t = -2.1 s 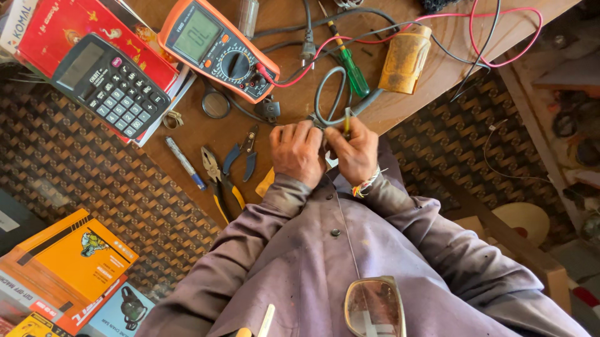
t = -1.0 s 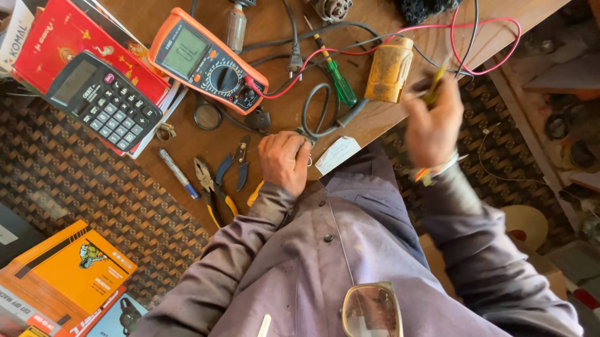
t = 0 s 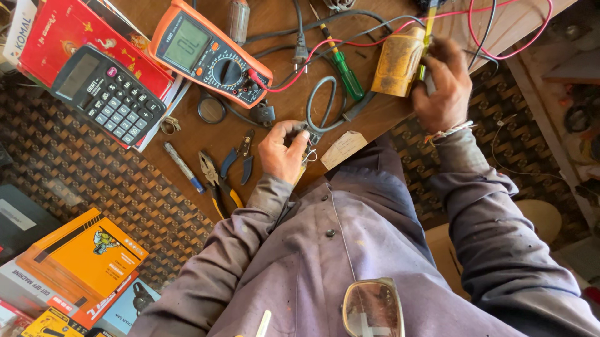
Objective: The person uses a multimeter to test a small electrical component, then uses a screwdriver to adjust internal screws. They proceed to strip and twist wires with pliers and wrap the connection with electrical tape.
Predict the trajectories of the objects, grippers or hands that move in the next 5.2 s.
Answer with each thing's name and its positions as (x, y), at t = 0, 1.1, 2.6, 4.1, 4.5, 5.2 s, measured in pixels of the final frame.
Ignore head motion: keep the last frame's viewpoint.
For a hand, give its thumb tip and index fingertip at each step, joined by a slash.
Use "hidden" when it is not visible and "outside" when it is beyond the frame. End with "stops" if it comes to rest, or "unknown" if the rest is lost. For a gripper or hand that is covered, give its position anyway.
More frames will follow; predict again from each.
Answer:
yellow-handled screwdriver: (426, 47) (431, 68) stops
yellow power tool body with switch: (301, 171) (301, 179) hidden hidden (266, 189) hidden
grey power cord: (325, 107) (328, 114) (334, 118) stops
left hand: (306, 133)/(301, 125) (319, 157)/(317, 146) (328, 160)/(327, 156) (331, 158)/(330, 154) (333, 157)/(333, 151) (329, 154)/(331, 148)
right hand: (425, 81)/(424, 59) (332, 157)/(323, 145) (339, 162)/(339, 150) (339, 154)/(337, 155) (339, 155)/(336, 156) (338, 151)/(340, 152)

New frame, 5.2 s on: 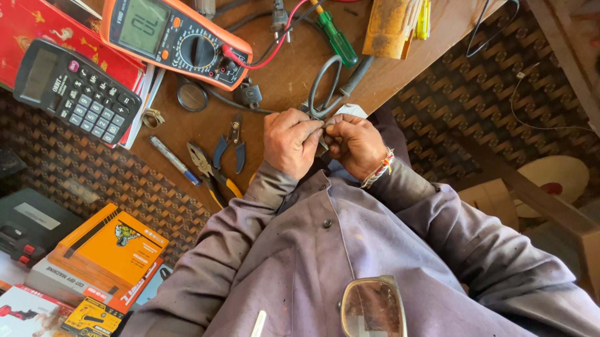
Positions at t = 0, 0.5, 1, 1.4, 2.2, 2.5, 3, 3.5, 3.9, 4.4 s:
yellow power tool body with switch: hidden hidden hidden (256, 174) hidden hidden hidden (283, 189) (290, 177) (299, 163)
left hand: (320, 130)/(320, 124) (320, 126)/(318, 121) (320, 127)/(318, 122) (325, 132)/(324, 127) (312, 126)/(311, 122) (318, 123)/(315, 122) (310, 122)/(310, 120) (312, 127)/(312, 121) stops
right hand: (332, 126)/(333, 127) (329, 123)/(328, 125) (327, 124)/(325, 125) (341, 105)/(344, 104) (318, 135)/(321, 129) (317, 134)/(322, 128) stops

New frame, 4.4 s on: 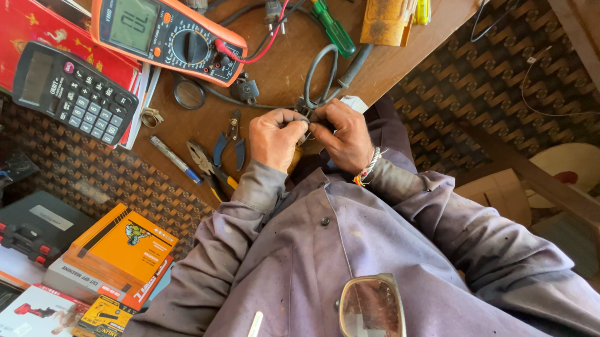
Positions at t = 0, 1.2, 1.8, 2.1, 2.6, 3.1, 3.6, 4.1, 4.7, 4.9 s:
yellow power tool body with switch: (294, 161) hidden hidden hidden (294, 154) (247, 177) (247, 176) (246, 177) (250, 171) (248, 173)
left hand: (302, 123)/(306, 122) (307, 126)/(308, 124) (307, 124)/(308, 123) (310, 124)/(305, 124) (290, 111)/(295, 118) (312, 131)/(311, 122) (315, 133)/(312, 122) (310, 129)/(310, 121) (311, 131)/(310, 123) (313, 136)/(309, 121)
right hand: (313, 128)/(317, 121) (322, 124)/(322, 125) (316, 130)/(319, 121) (316, 129)/(323, 123) (322, 123)/(320, 125) (327, 120)/(325, 114) (332, 132)/(317, 125) (324, 135)/(313, 126) (315, 114)/(326, 116) (272, 154)/(273, 140)

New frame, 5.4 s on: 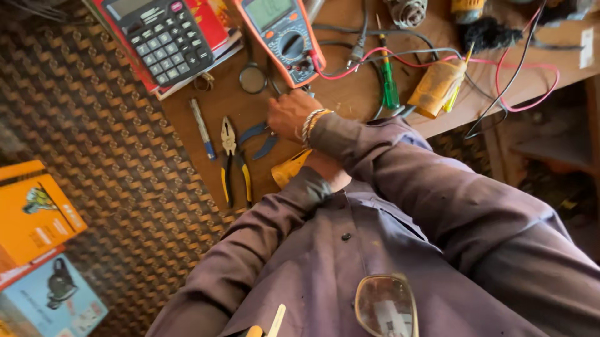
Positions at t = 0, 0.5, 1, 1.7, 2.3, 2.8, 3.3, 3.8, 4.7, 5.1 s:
blue-handled wire stripper: (262, 137) (473, 112) (504, 241) (480, 233) (482, 223) (476, 220) (479, 220) (469, 202) (403, 166) (400, 166)
yellow power tool body with switch: (291, 168) (300, 162) (297, 156) (324, 157) (354, 178) (352, 176) (353, 168) hidden hidden hidden
grey power cord: (389, 111) (391, 114) (382, 107) (367, 96) (411, 115) (408, 114) (406, 110) (413, 115) (405, 115) (406, 115)
left hand: (358, 162)/(360, 136) (366, 139)/(367, 131) (354, 130)/(353, 128) (338, 115)/(337, 109) (384, 135)/(377, 126) (379, 133)/(373, 132) (373, 129)/(368, 128) (396, 153)/(392, 149) stops
right hand: (277, 121)/(276, 109) (484, 130)/(473, 112) (541, 266)/(491, 224) (498, 231)/(477, 223) (494, 219)/(472, 209) (488, 215)/(469, 205) (488, 215)/(470, 204) (458, 219)/(449, 201) (402, 181)/(423, 155) (402, 182)/(421, 156)

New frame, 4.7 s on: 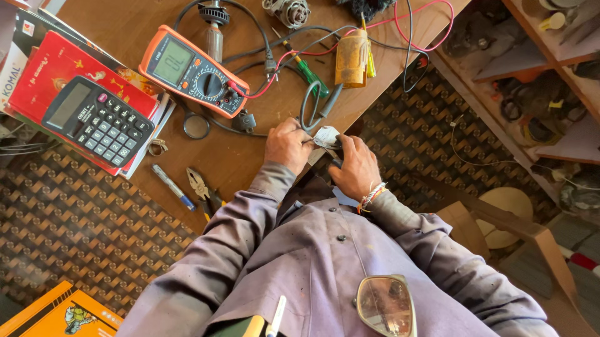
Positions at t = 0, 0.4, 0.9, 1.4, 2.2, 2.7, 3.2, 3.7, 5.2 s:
blue-handled wire stripper: (333, 152) (331, 152) (332, 150) (328, 152) (326, 154) (328, 156) (345, 154) (339, 158) (238, 165)
yellow power tool body with switch: hidden hidden (281, 201) (282, 200) (284, 196) (282, 201) (284, 199) (285, 197) (290, 173)
left hand: (314, 144)/(309, 140) (316, 145)/(310, 140) (314, 141)/(312, 138) (313, 142)/(311, 137) (316, 143)/(311, 138) (323, 148)/(311, 141) (325, 144)/(307, 138) (321, 143)/(309, 136) (290, 140)/(295, 128)
right hand: (332, 165)/(341, 136) (332, 165)/(340, 137) (332, 161)/(338, 139) (327, 163)/(336, 143) (328, 161)/(337, 149) (330, 162)/(336, 153) (346, 155)/(332, 145) (344, 167)/(332, 142) (319, 134)/(315, 133)

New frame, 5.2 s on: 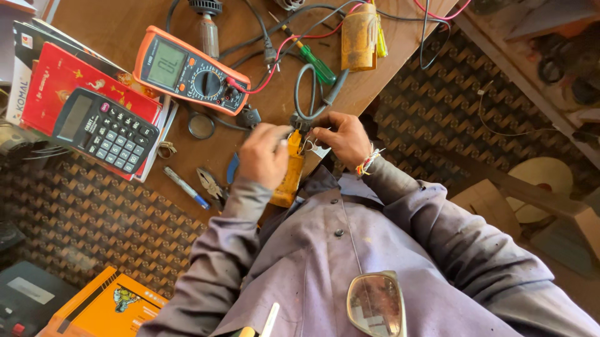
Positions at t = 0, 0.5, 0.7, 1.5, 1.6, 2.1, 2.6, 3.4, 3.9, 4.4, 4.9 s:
yellow power tool body with switch: (289, 172) (294, 181) (296, 181) (293, 183) (293, 184) (293, 184) (293, 184) (292, 187) (293, 186) (294, 187) (294, 181)
left hand: (283, 141)/(287, 128) (303, 128)/(315, 118) (304, 128)/(315, 119) (302, 130)/(311, 122) (301, 130)/(311, 122) (300, 129)/(308, 121) (299, 130)/(309, 118) (312, 133)/(310, 126) (307, 131)/(304, 127) (312, 132)/(307, 127) (303, 129)/(303, 123)

